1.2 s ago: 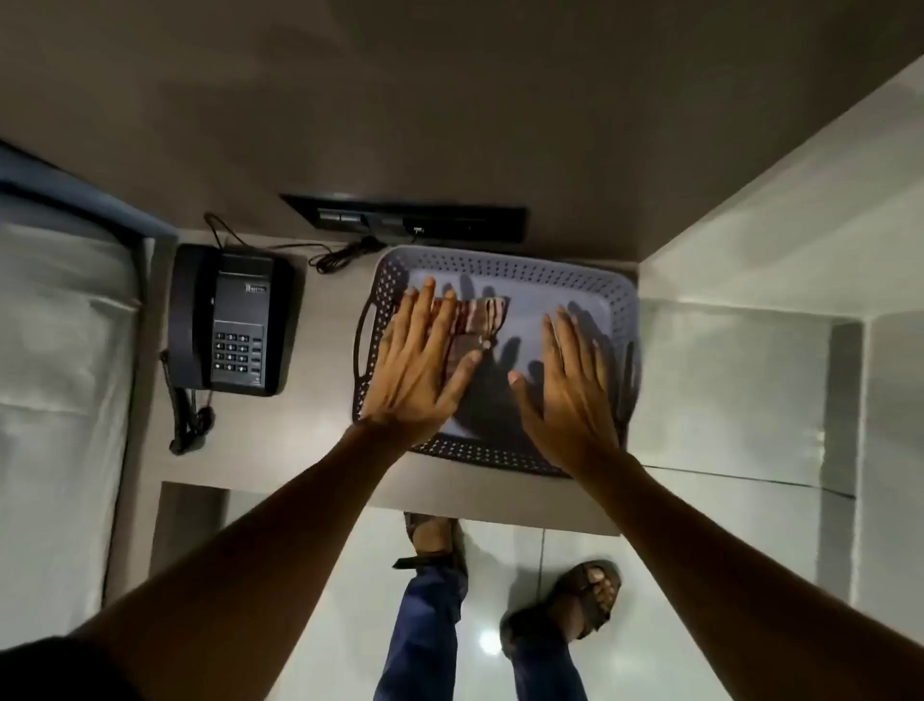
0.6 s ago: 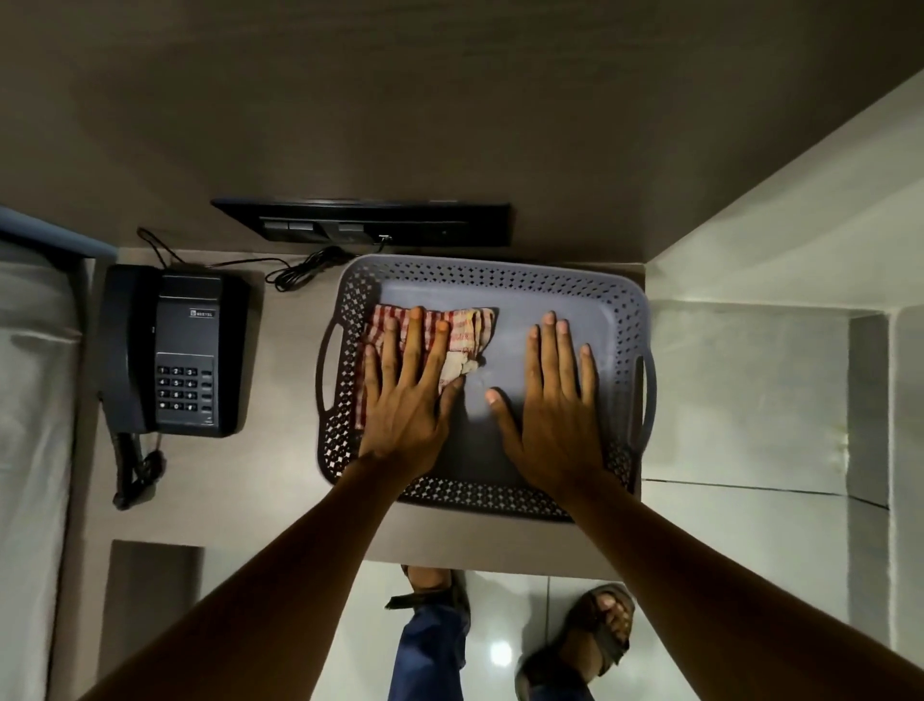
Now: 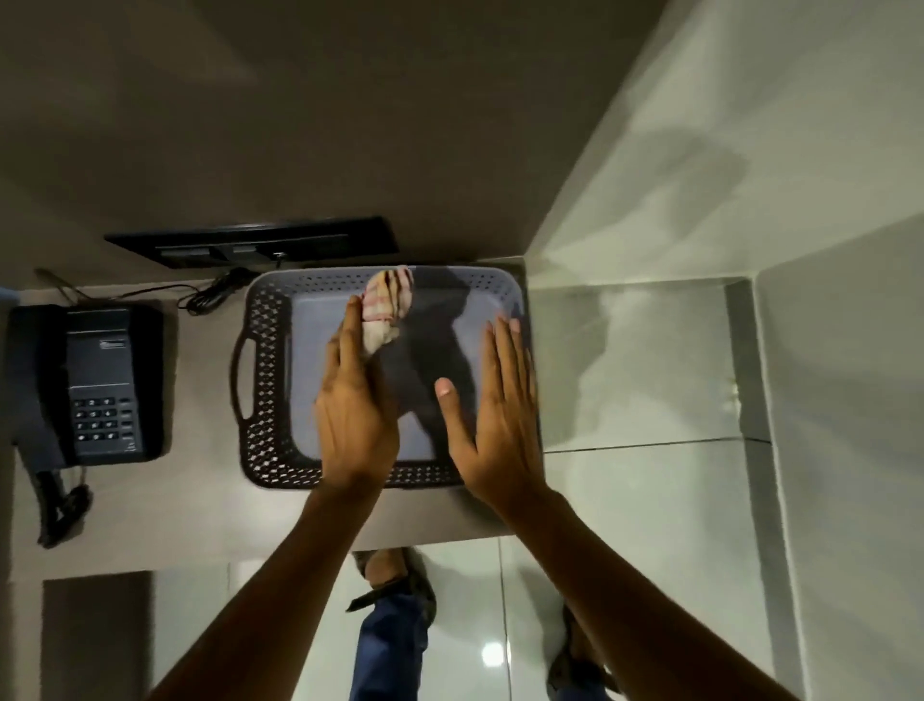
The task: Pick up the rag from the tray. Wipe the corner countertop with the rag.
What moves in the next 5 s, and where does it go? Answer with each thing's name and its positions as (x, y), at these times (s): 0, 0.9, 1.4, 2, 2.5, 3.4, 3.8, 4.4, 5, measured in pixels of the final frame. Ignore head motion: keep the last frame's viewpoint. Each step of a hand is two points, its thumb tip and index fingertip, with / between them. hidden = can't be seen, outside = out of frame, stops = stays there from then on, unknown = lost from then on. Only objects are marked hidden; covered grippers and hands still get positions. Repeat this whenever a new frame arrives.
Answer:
red and white checkered rag: (383, 315) (774, 406) (735, 369) (714, 381) (720, 391) (719, 402) stops
left hand: (383, 354)/(349, 301) (773, 428)/(758, 397) (734, 386)/(726, 362) (732, 400)/(729, 383) (731, 415)/(735, 398) (711, 425)/(728, 419) (711, 425)/(725, 417) (732, 416)/(727, 389) (742, 422)/(737, 386)
right hand: (451, 383)/(496, 331) (792, 507)/(821, 472) (693, 465)/(722, 442) (696, 464)/(722, 444) (702, 464)/(726, 445) (700, 467)/(724, 449) stops

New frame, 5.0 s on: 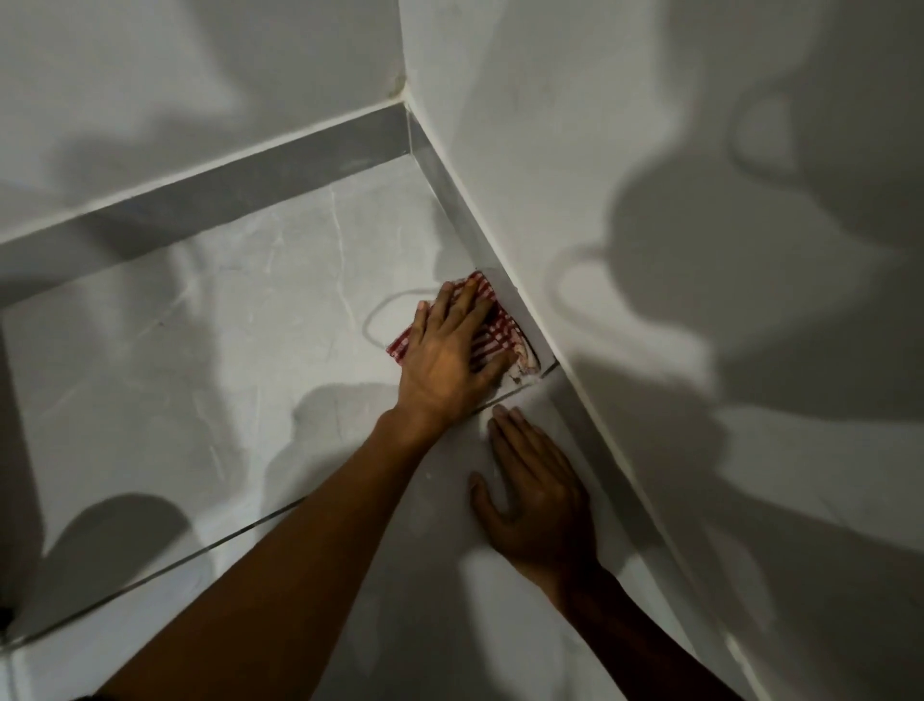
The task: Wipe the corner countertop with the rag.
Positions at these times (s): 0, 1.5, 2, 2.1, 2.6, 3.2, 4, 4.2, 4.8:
red and white checkered rag: (468, 328) (438, 297) (450, 305) (460, 331) (466, 350) (474, 349) (469, 331) (470, 359) outside
left hand: (509, 347)/(481, 289) (485, 311)/(448, 263) (498, 329)/(470, 277) (496, 367)/(484, 305) (505, 392)/(501, 324) (523, 384)/(499, 321) (503, 348)/(491, 294) (500, 393)/(509, 337) outside/(54, 280)
right hand: (480, 467)/(501, 420) (479, 466)/(495, 414) (471, 472)/(499, 410) (471, 482)/(499, 416) (473, 511)/(502, 442) (475, 525)/(502, 457) (474, 524)/(504, 455) (473, 523)/(506, 454) (420, 697)/(506, 399)

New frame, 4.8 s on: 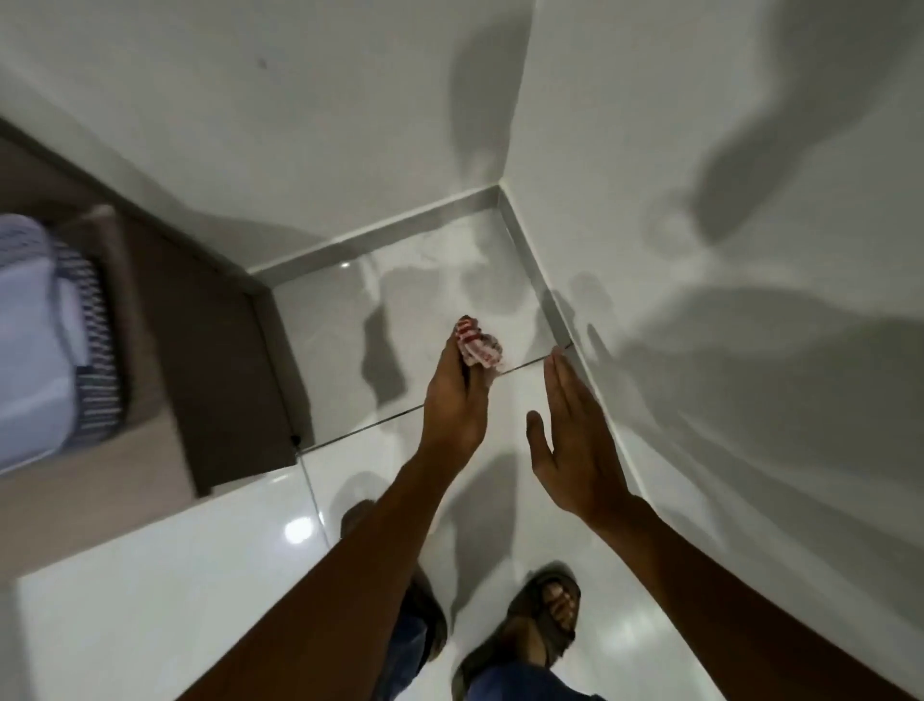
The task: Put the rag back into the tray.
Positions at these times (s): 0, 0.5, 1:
red and white checkered rag: (476, 345) outside outside
left hand: (490, 352)/(477, 327) outside outside
right hand: (536, 410)/(557, 357) (42, 442)/(73, 293) outside

